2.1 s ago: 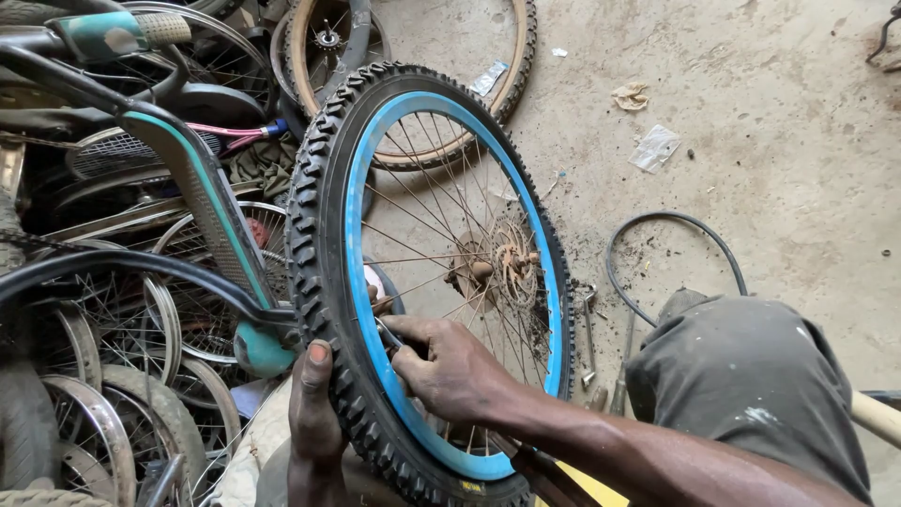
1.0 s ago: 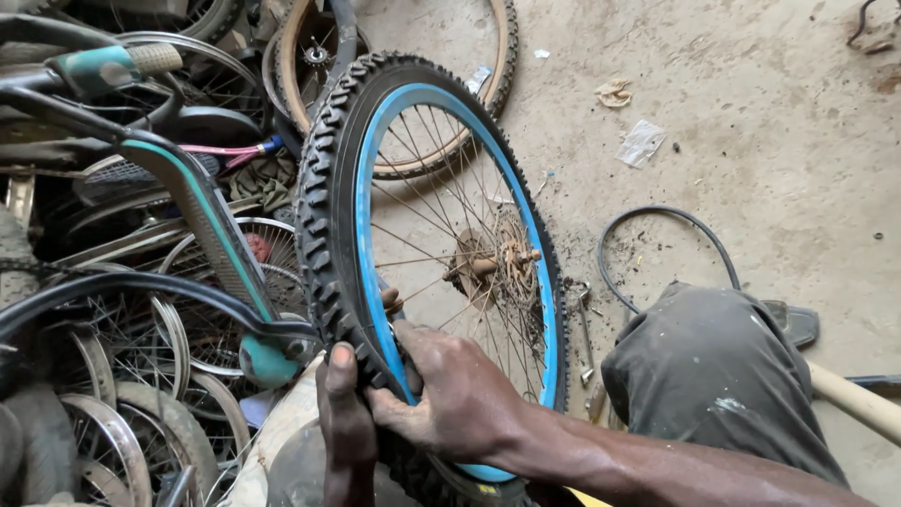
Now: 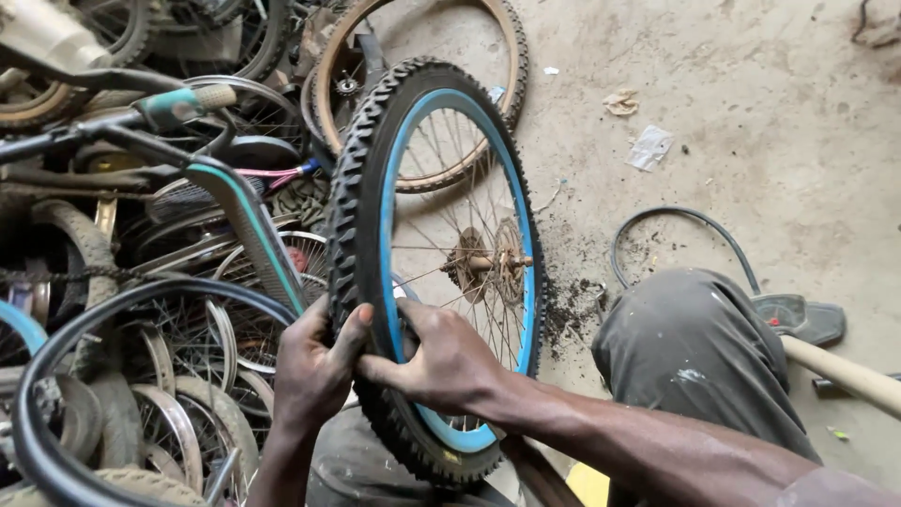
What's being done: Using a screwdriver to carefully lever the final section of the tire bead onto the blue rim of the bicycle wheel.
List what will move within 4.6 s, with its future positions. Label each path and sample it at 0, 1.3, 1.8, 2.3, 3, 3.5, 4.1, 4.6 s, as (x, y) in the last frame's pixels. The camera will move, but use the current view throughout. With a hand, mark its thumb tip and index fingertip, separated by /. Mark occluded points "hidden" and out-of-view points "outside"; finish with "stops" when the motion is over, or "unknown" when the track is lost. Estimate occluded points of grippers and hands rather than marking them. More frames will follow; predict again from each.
blue-rimmed bicycle wheel with knobby black tire: (436, 272) (440, 296) (436, 300) stops
large screwdriver with brown handle: (498, 427) (499, 441) (491, 445) (491, 438) (469, 442) (459, 459) (481, 479) (480, 485)
left hand: (367, 309)/(367, 323) (383, 319)/(382, 321) (397, 369)/(350, 332) (386, 379)/(338, 336) (373, 384)/(333, 348) (379, 418)/(325, 344) (393, 431)/(336, 355) (396, 434)/(333, 348)
right hand: (357, 363)/(371, 333) (376, 344)/(379, 331) (365, 356)/(366, 359) (374, 344)/(376, 360) (364, 355)/(369, 363) (373, 371)/(357, 356) (380, 382)/(383, 381) (385, 390)/(375, 398)

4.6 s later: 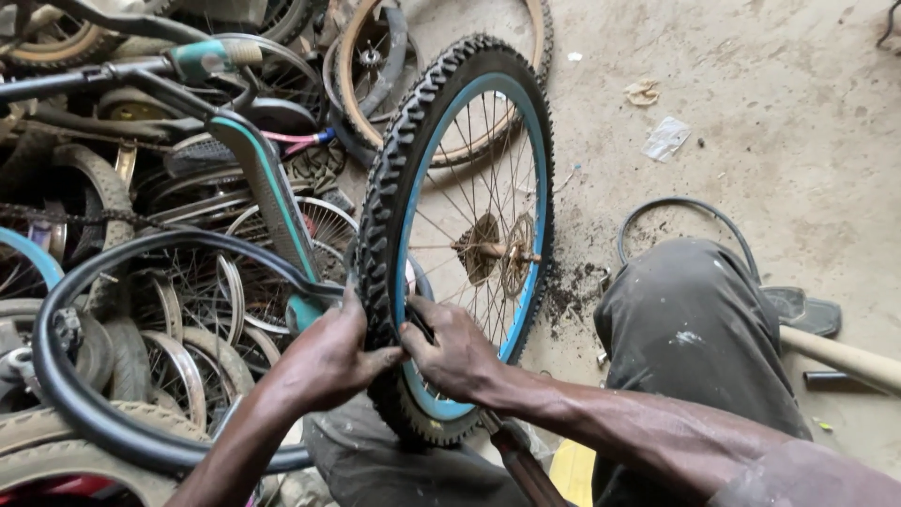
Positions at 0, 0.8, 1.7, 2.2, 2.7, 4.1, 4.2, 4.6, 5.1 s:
blue-rimmed bicycle wheel with knobby black tire: (455, 237) (465, 236) (461, 254) (460, 248) (460, 252) (471, 245) (475, 245) (481, 257) (483, 271)
large screwdriver with brown handle: (486, 414) (491, 425) (484, 411) (482, 404) (483, 404) (518, 441) (521, 441) hidden hidden
left hand: (412, 357)/(356, 279) (411, 351)/(365, 298) (400, 357)/(358, 307) (406, 359)/(355, 305) (393, 351)/(353, 300) (424, 337)/(365, 277) (427, 343)/(384, 289) (427, 360)/(384, 304) (422, 358)/(383, 304)
right hand: (403, 321)/(392, 331) (409, 337)/(403, 316) (387, 332)/(381, 334) (395, 328)/(394, 326) (377, 333)/(390, 334) (435, 339)/(418, 336) (429, 340)/(414, 341) (419, 350)/(398, 347) (435, 347)/(423, 340)

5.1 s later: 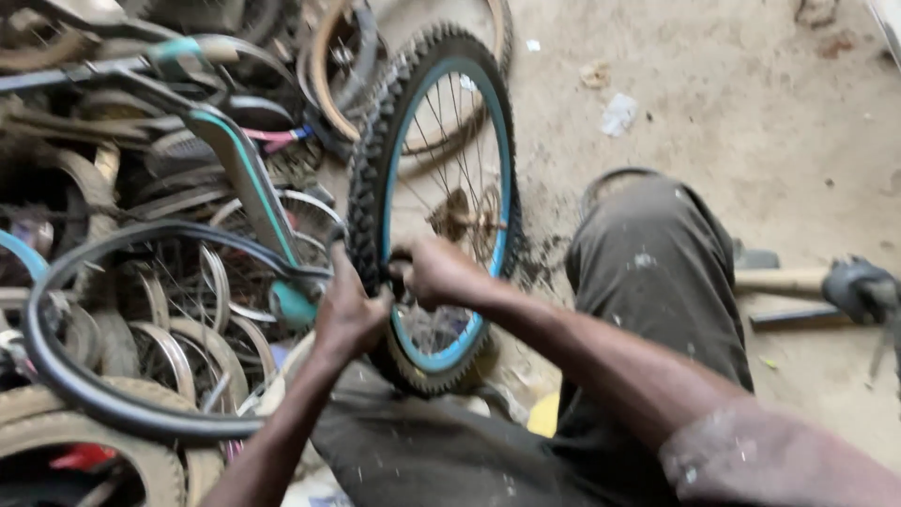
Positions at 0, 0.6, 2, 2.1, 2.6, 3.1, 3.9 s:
blue-rimmed bicycle wheel with knobby black tire: (435, 208) (422, 236) (406, 237) (405, 249) (390, 258) (351, 258) (351, 271)
large screwdriver with brown handle: hidden hidden (491, 235) (490, 231) (492, 240) (419, 162) (411, 166)
left hand: (384, 288)/(349, 245) (387, 297)/(358, 258) (377, 286)/(353, 259) (376, 295)/(356, 268) (348, 276)/(336, 266) (312, 266)/(320, 248) (324, 282)/(322, 270)
right hand: (393, 273)/(384, 271) (387, 300)/(381, 307) (367, 270)/(371, 257) (365, 260)/(376, 256) (360, 266)/(356, 249) (334, 225)/(342, 226) (339, 227)/(337, 227)

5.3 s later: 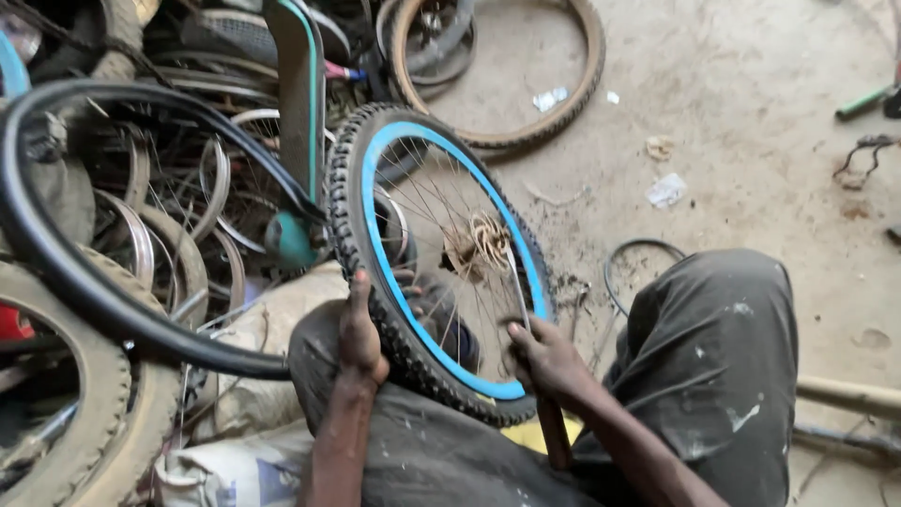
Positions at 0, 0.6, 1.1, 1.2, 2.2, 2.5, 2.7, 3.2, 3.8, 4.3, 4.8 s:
blue-rimmed bicycle wheel with knobby black tire: (439, 263) (446, 275) (441, 288) (437, 290) (446, 285) (451, 284) (453, 284) (458, 283) (460, 293) (457, 290) (466, 300)
large screwdriver with brown handle: (535, 359) (477, 407) (481, 441) (479, 433) (481, 454) (479, 442) (471, 446) (503, 459) (520, 484) (519, 489) (527, 499)
left hand: (378, 264)/(392, 270) (375, 282)/(398, 276) (382, 303)/(402, 292) (381, 306)/(400, 293) (395, 313)/(414, 299) (401, 314)/(418, 304) (400, 313)/(419, 303) (412, 314)/(429, 307) (434, 361)/(444, 345) (441, 374)/(450, 356) (445, 368)/(462, 361)
right hand: (511, 324)/(497, 326) (508, 461)/(476, 391) (499, 492)/(480, 419) (504, 492)/(478, 421) (486, 499)/(474, 429) (488, 473)/(472, 417) (478, 492)/(464, 416) (503, 487)/(493, 415) outside/(505, 449) outside/(502, 455) unknown

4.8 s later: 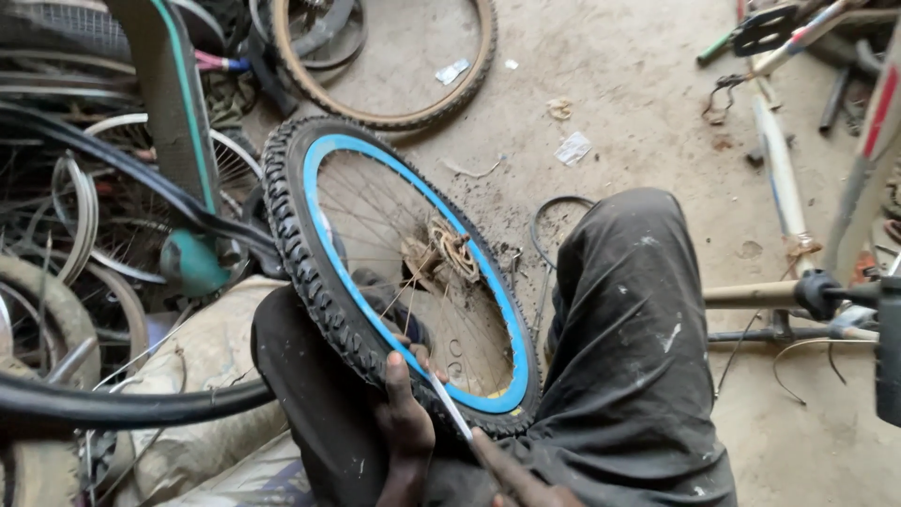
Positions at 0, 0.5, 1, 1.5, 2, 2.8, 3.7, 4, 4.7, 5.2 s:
blue-rimmed bicycle wheel with knobby black tire: (404, 276) (415, 271) (416, 266) (419, 267) (415, 266) (458, 223) (428, 175) (429, 178) (446, 197) (437, 182)
large screwdriver with brown handle: (501, 458) (510, 466) (502, 465) (508, 456) (502, 440) (511, 204) (509, 102) (519, 124) (476, 107) (480, 71)
left hand: (395, 351)/(412, 339) (404, 358)/(417, 338) (404, 349)/(413, 337) (406, 356)/(417, 337) (398, 348)/(410, 334) (398, 163)/(436, 161) (457, 104)/(465, 98) (458, 112)/(464, 106) (396, 145)/(388, 140) (377, 155)/(312, 90)

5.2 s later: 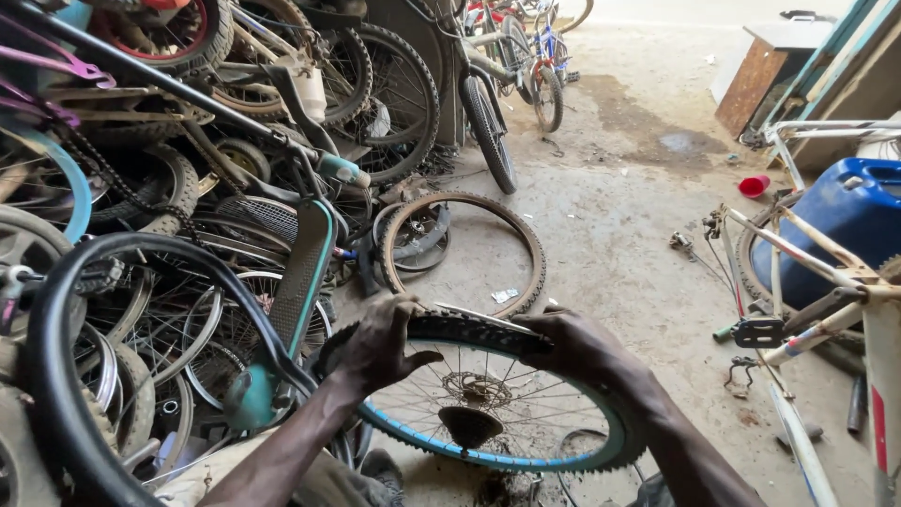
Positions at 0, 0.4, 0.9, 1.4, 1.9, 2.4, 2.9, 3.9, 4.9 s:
blue-rimmed bicycle wheel with knobby black tire: (481, 392) (476, 374) (492, 364) (492, 367) (488, 368) (495, 362) (488, 347) (496, 394) (454, 411)
large screwdriver with brown handle: (524, 330) (536, 315) (520, 302) (526, 304) (515, 313) (527, 311) (536, 287) (482, 351) (442, 428)
left hand: (443, 362)/(417, 314) (481, 332)/(460, 316) (492, 311)/(454, 323) (495, 320)/(467, 301) (494, 318)/(459, 308) (494, 313)/(476, 295) (508, 305)/(484, 297) (439, 333)/(449, 317) (389, 399)/(407, 384)
right hand: (521, 365)/(506, 330) (515, 327)/(525, 290) (511, 309)/(517, 290) (517, 312)/(523, 291) (508, 315)/(520, 301) (512, 310)/(528, 296) (517, 295)/(526, 283) (499, 365)/(478, 331) (414, 423)/(421, 441)

